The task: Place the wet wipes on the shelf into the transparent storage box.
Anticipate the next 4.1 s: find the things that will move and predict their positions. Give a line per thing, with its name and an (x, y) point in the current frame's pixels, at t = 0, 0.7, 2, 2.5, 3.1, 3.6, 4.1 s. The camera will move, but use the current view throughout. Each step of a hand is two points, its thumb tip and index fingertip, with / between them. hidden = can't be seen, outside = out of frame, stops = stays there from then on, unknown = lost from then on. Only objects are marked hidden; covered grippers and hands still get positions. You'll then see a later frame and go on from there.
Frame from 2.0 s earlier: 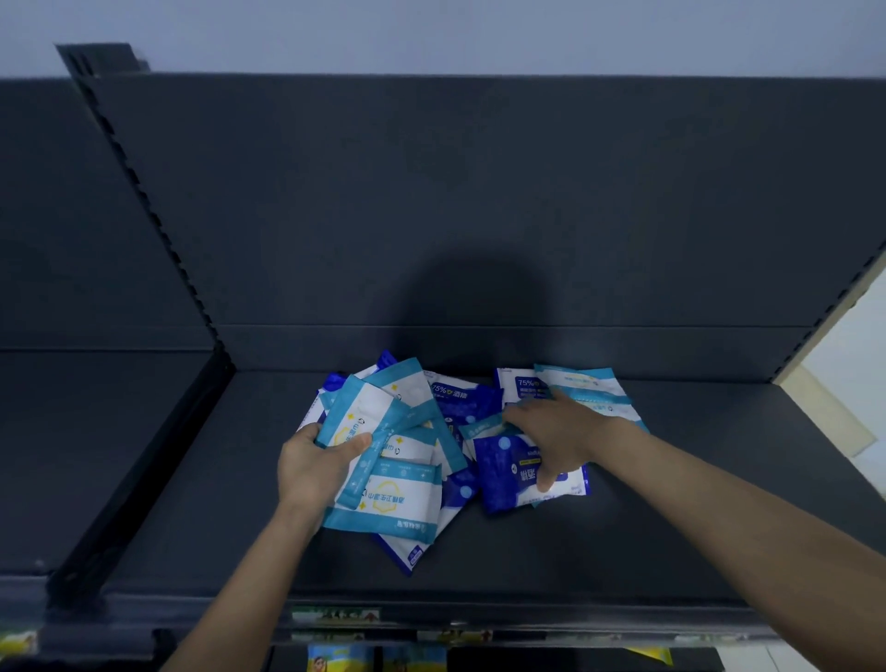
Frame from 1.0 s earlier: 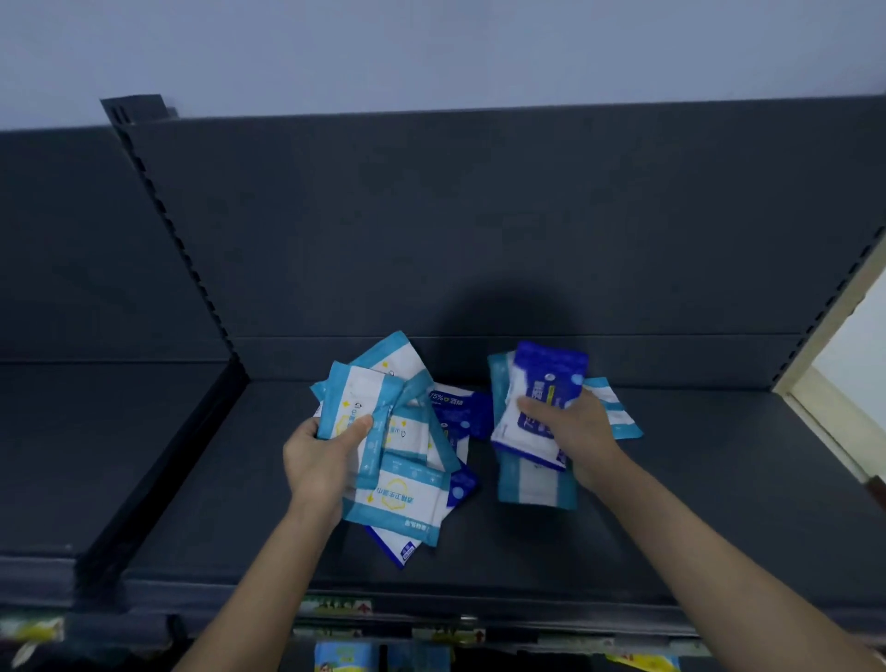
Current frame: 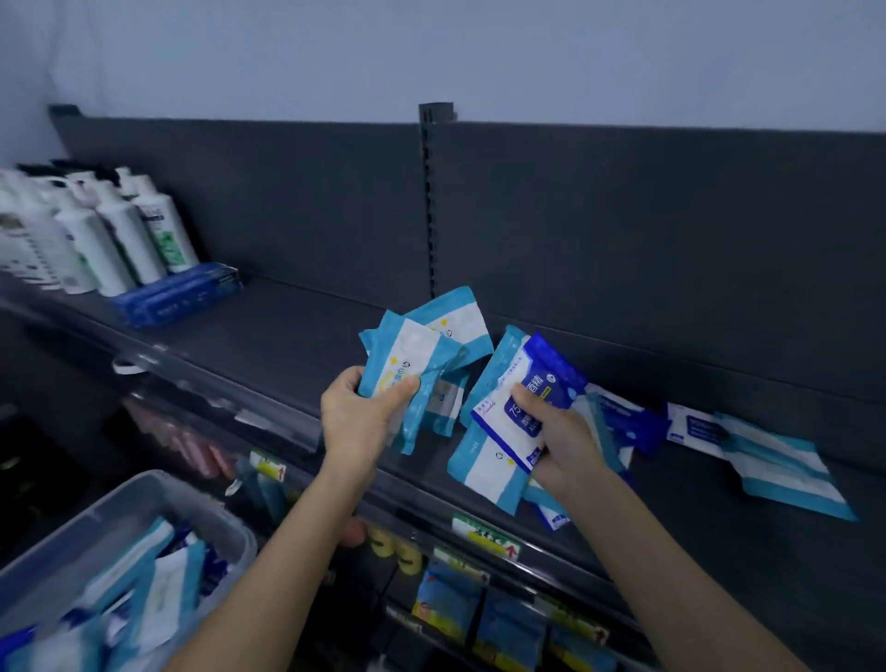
bunch of teal wet wipe packs: (419, 352) (36, 521) hidden hidden hidden hidden hidden
bunch of blue and teal wet wipe packs: (518, 413) (174, 547) hidden hidden hidden hidden hidden
bunch of blue and teal wet wipe packs: (539, 465) (539, 465) (539, 465) (539, 465) (531, 452) (525, 433) (533, 436)
left hand: (415, 378)/(394, 380) (33, 553)/(3, 557) (238, 515)/(244, 480) (448, 451)/(450, 428) (541, 456)/(524, 418) (532, 413)/(502, 373) (553, 438)/(509, 353)
right hand: (505, 391)/(505, 391) (151, 525)/(168, 524) (329, 503)/(331, 497) (571, 459)/(570, 451) (585, 469)/(604, 458) (610, 422)/(622, 411) (589, 438)/(626, 431)

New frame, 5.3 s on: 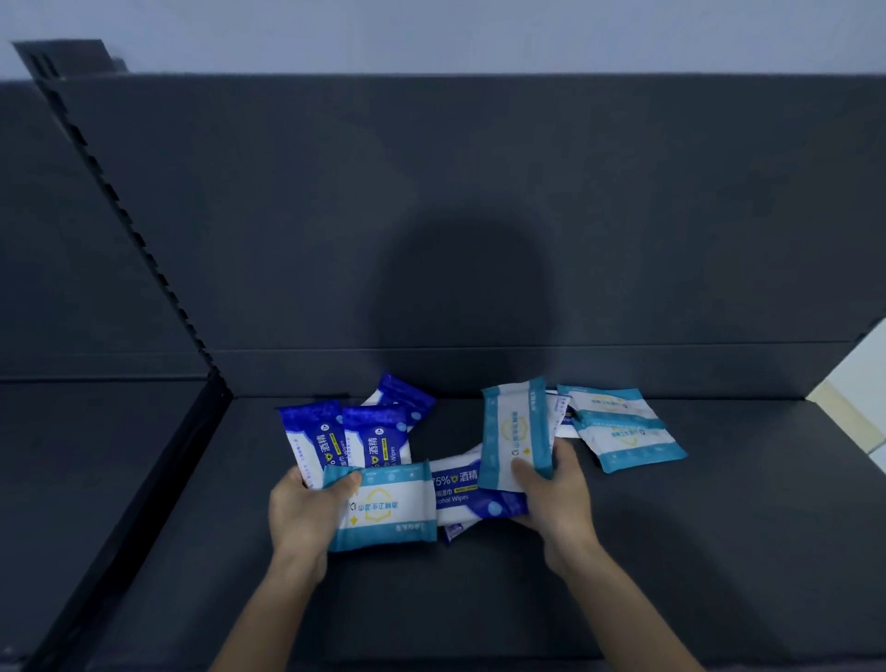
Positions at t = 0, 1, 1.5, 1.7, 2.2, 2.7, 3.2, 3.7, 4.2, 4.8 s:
bunch of blue and teal wet wipe packs: (360, 474) (320, 509) outside outside hidden hidden hidden hidden hidden hidden
bunch of teal and blue wet wipe packs: (507, 450) (480, 437) (213, 575) outside outside outside outside hidden hidden hidden
dark blue alcohol wipe packs: (397, 400) (397, 400) (397, 400) (397, 400) (397, 400) (397, 400) (397, 400) (397, 400) (397, 410) (440, 438)
pair of teal wet wipe packs: (622, 427) (622, 427) (622, 427) (622, 427) (622, 427) (622, 427) (622, 427) (622, 427) (640, 425) (600, 447)
left hand: (363, 477)/(349, 466) (309, 512)/(292, 505) outside outside outside unknown
right hand: (517, 458)/(526, 439) (478, 455)/(489, 424) (252, 572)/(267, 519) outside/(79, 650) outside outside outside (393, 525)/(395, 504) (554, 435)/(562, 413) (539, 489)/(534, 441)

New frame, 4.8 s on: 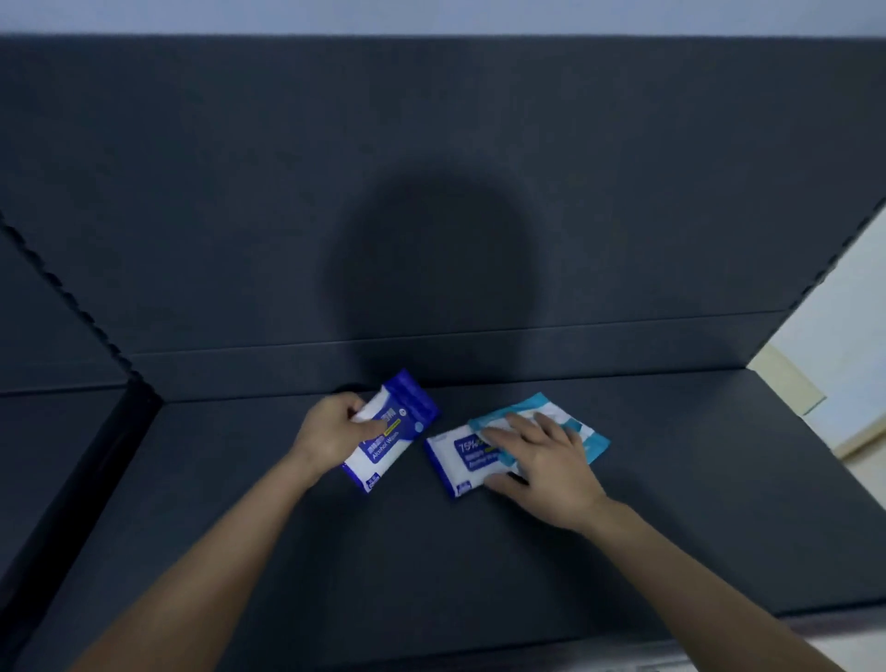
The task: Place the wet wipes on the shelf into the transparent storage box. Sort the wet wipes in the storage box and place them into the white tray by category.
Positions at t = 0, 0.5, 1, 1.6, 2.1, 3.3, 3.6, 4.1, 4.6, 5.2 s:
dark blue alcohol wipe packs: (388, 431) (467, 466) (445, 478) (114, 620) outside hidden hidden hidden hidden hidden
pair of teal wet wipe packs: (547, 430) (540, 461) (524, 456) (176, 592) hidden hidden hidden hidden hidden hidden
left hand: (384, 425)/(368, 428) (461, 476)/(447, 447) (448, 486)/(436, 459) (128, 634)/(81, 613) unknown
right hand: (485, 478)/(482, 429) (513, 459)/(550, 437) (511, 454)/(522, 430) (274, 496)/(270, 486) outside outside unknown

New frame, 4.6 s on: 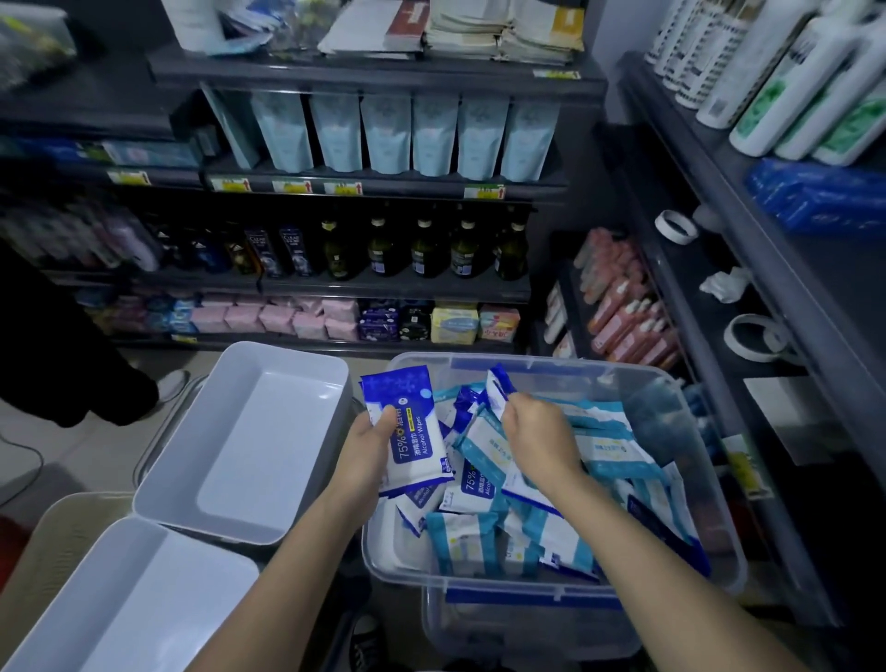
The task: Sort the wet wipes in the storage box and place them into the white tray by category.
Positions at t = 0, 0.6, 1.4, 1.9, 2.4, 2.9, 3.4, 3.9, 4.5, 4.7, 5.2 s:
dark blue alcohol wipe packs: (407, 430) (414, 441) (414, 451) (403, 434) (361, 417) (248, 432) (286, 483) stops
single dark blue alcohol wipe pack: (498, 391) (536, 428) (503, 464) (471, 426) (369, 416) (255, 431) (289, 483) stops
left hand: (394, 406)/(408, 413) (435, 443)/(419, 422) (439, 449)/(414, 428) (425, 419)/(425, 404) (380, 416)/(367, 393) (259, 420)/(230, 415) (289, 482)/(283, 474) (278, 450)/(266, 440) (443, 426)/(441, 408) (492, 442)/(500, 429) (499, 454)/(485, 434)
right hand: (519, 405)/(515, 423) (504, 479)/(514, 422) (505, 474)/(523, 408) (485, 410)/(483, 402) (389, 399)/(367, 390) (300, 420)/(302, 404) (309, 458)/(315, 457) (302, 437)/(309, 424) (533, 438)/(533, 420) (576, 469)/(601, 448) (595, 479)/(628, 432)

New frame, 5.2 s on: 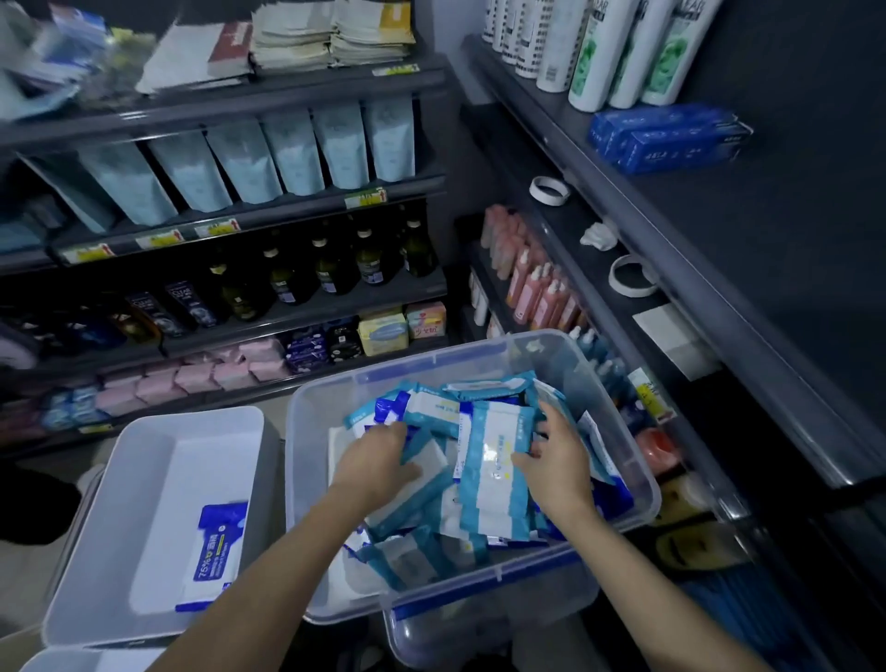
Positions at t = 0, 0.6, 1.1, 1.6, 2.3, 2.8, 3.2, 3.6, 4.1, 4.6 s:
stack of teal wet wipe packs: (413, 481) (423, 451) (405, 456) (424, 458) (357, 452) (343, 476) (339, 480) (343, 484) (336, 484) (344, 482)
stack of teal wet wipe packs: hidden hidden hidden hidden (487, 494) (487, 494) (476, 485) (496, 477) (504, 411) (432, 475)
left hand: (419, 457)/(402, 442) (432, 428)/(406, 420) (400, 430)/(384, 427) (418, 413)/(427, 421) (359, 432)/(346, 419) (354, 457)/(335, 447) (351, 465)/(339, 448) (355, 469)/(343, 453) (355, 470)/(342, 454) (359, 465)/(335, 452)
right hand: (513, 453)/(533, 399) (492, 407)/(491, 391) (550, 409)/(536, 388) (436, 423)/(437, 401) (479, 394)/(480, 393) (445, 414)/(443, 404) (487, 468)/(439, 460) (506, 464)/(524, 461) (508, 418)/(506, 424) (423, 488)/(437, 476)

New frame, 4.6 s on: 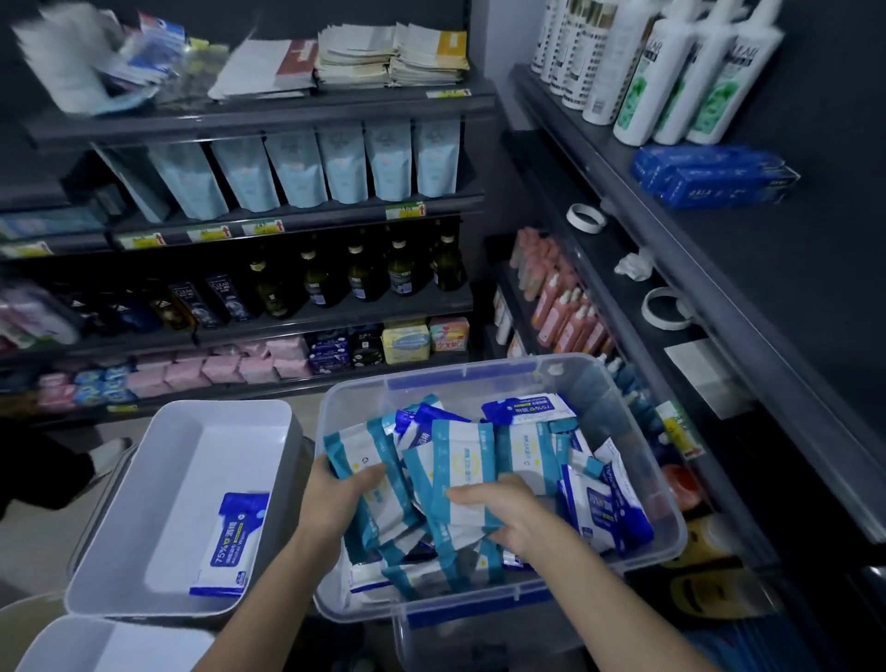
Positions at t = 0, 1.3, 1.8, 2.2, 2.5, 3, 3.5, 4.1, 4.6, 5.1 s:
stack of teal wet wipe packs: (374, 482) (153, 580) outside outside outside outside outside stops
stack of teal wet wipe packs: (460, 485) (252, 489) outside outside outside outside (157, 671) stops
teal and white wet wipe pack: hidden (471, 487) (471, 487) (471, 487) (471, 487) (471, 487) (471, 487) (471, 487) (471, 470) (443, 481)
teal and white wet wipe pack: (526, 454) (526, 454) (526, 454) (526, 454) (526, 454) (526, 454) (526, 454) (527, 459) (522, 458) (499, 476)
left hand: (388, 467)/(364, 452) (120, 591)/(83, 577) outside outside outside outside (202, 588)/(179, 566) (441, 481)/(423, 456) (449, 484)/(449, 474) (432, 494)/(422, 464)
right hand: (448, 498)/(462, 487) (211, 532)/(211, 504) outside outside outside outside/(114, 668) (235, 553)/(236, 530) (537, 471)/(545, 448) (512, 458)/(545, 463) (499, 519)/(509, 433)

